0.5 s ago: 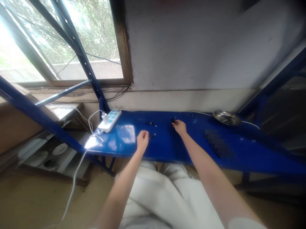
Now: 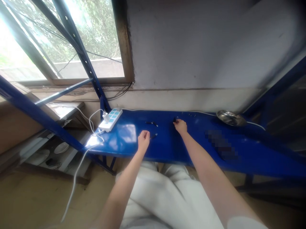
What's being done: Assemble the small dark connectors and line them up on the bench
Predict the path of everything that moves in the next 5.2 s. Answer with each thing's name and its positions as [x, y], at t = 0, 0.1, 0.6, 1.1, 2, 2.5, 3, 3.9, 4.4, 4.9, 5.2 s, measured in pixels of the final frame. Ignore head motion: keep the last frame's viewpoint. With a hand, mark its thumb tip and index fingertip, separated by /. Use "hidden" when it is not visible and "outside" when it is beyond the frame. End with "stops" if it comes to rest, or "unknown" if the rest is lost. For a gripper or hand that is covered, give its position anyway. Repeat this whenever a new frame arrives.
small dark connector with clear end: [154, 135] [154, 135] [154, 135] [154, 135] [154, 135] [154, 136] [154, 133] [155, 127] [153, 126] [154, 124] [158, 131]
left hand: [149, 132]/[150, 134] [149, 132]/[149, 134] [148, 132]/[150, 134] [148, 133]/[150, 134] [148, 132]/[149, 134] [146, 132]/[147, 134] [150, 131]/[147, 127] [148, 124]/[149, 124] [154, 126]/[154, 127] [153, 125]/[157, 123] [157, 132]/[161, 126]
right hand: [174, 123]/[174, 122] [174, 123]/[175, 122] [174, 124]/[175, 123] [176, 124]/[176, 124] [170, 129]/[171, 126] [157, 136]/[153, 134] [158, 134]/[157, 134] [162, 128]/[161, 127] [156, 127]/[156, 128] [154, 128]/[153, 128] [155, 132]/[155, 134]

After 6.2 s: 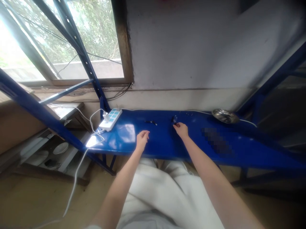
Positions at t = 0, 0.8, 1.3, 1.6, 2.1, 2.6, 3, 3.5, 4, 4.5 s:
small dark connector with clear end: hidden hidden hidden [145, 131] [144, 132] [157, 124] [159, 120] [157, 124] [160, 122] [157, 124]
left hand: [148, 132]/[150, 132] [148, 132]/[150, 133] [147, 132]/[149, 133] [143, 131]/[144, 131] [140, 132]/[140, 129] [152, 125]/[154, 124] [160, 122]/[163, 119] [158, 121]/[159, 125] [156, 118]/[153, 129] [154, 118]/[154, 125]
right hand: [174, 125]/[175, 126] [172, 123]/[173, 124] [176, 125]/[176, 124] [175, 125]/[175, 124] [174, 126]/[175, 124] [161, 121]/[161, 128] [170, 116]/[170, 128] [168, 117]/[168, 128] [166, 119]/[167, 130] [163, 123]/[163, 126]

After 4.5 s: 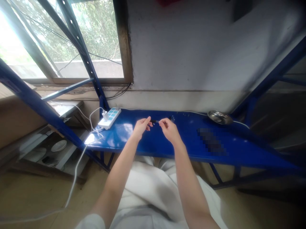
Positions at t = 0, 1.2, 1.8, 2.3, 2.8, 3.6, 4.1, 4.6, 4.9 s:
small dark connector with clear end: [154, 122] [155, 123] [172, 123] stops
left hand: [151, 117]/[151, 123] [155, 121]/[157, 121] [147, 130]/[150, 129] stops
right hand: [160, 121]/[160, 125] [153, 125]/[153, 127] [169, 123]/[171, 125] [170, 125]/[171, 126] [172, 127]/[172, 126] [173, 128]/[175, 127] [154, 125]/[154, 121] [155, 123]/[154, 123] [157, 119]/[158, 118]

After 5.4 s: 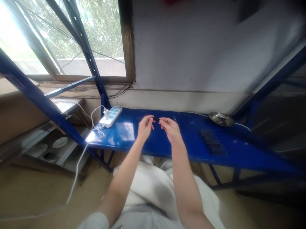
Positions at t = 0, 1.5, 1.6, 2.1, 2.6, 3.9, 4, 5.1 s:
small dark connector with clear end: [156, 120] [155, 119] [155, 119] [150, 117] [169, 123] [173, 127] stops
small dark connector with clear end: [149, 120] [149, 120] [149, 120] [149, 120] [149, 120] [149, 120] [149, 120] [161, 121]
left hand: [153, 118]/[153, 116] [154, 120]/[155, 118] [155, 119]/[155, 118] [152, 116]/[151, 117] [171, 126]/[169, 124] [171, 129]/[169, 128] [169, 128]/[166, 126] [157, 121]/[161, 121]
right hand: [159, 121]/[160, 119] [158, 122]/[159, 121] [158, 122]/[158, 122] [161, 122]/[161, 121] [179, 126]/[179, 127] [174, 130]/[176, 129] [176, 131]/[178, 130] [166, 117]/[164, 125]

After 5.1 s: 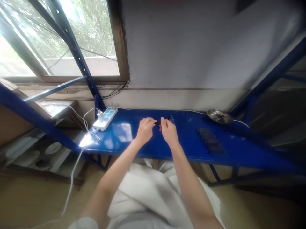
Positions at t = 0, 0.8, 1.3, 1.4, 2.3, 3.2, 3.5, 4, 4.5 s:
small dark connector with clear end: [157, 123] [152, 125] [153, 125] [152, 124] [148, 121] [154, 110] [159, 121] [167, 129] [170, 131]
left hand: [153, 124]/[157, 122] [147, 124]/[150, 125] [148, 121]/[147, 131] [148, 120]/[146, 131] [150, 124]/[149, 121] [158, 112]/[155, 111] [163, 123]/[162, 123] [167, 131]/[167, 129] [168, 131]/[167, 132]
right hand: [162, 119]/[161, 127] [160, 118]/[155, 130] [160, 118]/[157, 131] [159, 118]/[157, 131] [155, 120]/[155, 128] [161, 117]/[162, 117] [173, 122]/[173, 122] [174, 131]/[174, 131] [172, 131]/[173, 131]

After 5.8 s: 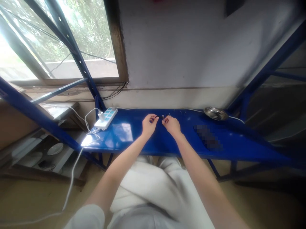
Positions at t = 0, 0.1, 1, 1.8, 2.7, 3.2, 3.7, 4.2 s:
small black connector cap: [153, 120] [150, 119] [152, 120] [151, 119] [137, 122] stops
left hand: [158, 118]/[157, 117] [156, 117]/[155, 117] [154, 119]/[155, 117] [153, 122]/[152, 123] [138, 123]/[137, 125] [137, 123]/[134, 121] [163, 131]/[166, 123] [165, 127]/[167, 124]
right hand: [163, 121]/[164, 122] [161, 121]/[162, 122] [155, 120]/[157, 123] [154, 124]/[154, 123] [159, 128]/[158, 125] [163, 127]/[162, 125] [173, 128]/[174, 126] [170, 127]/[172, 127]

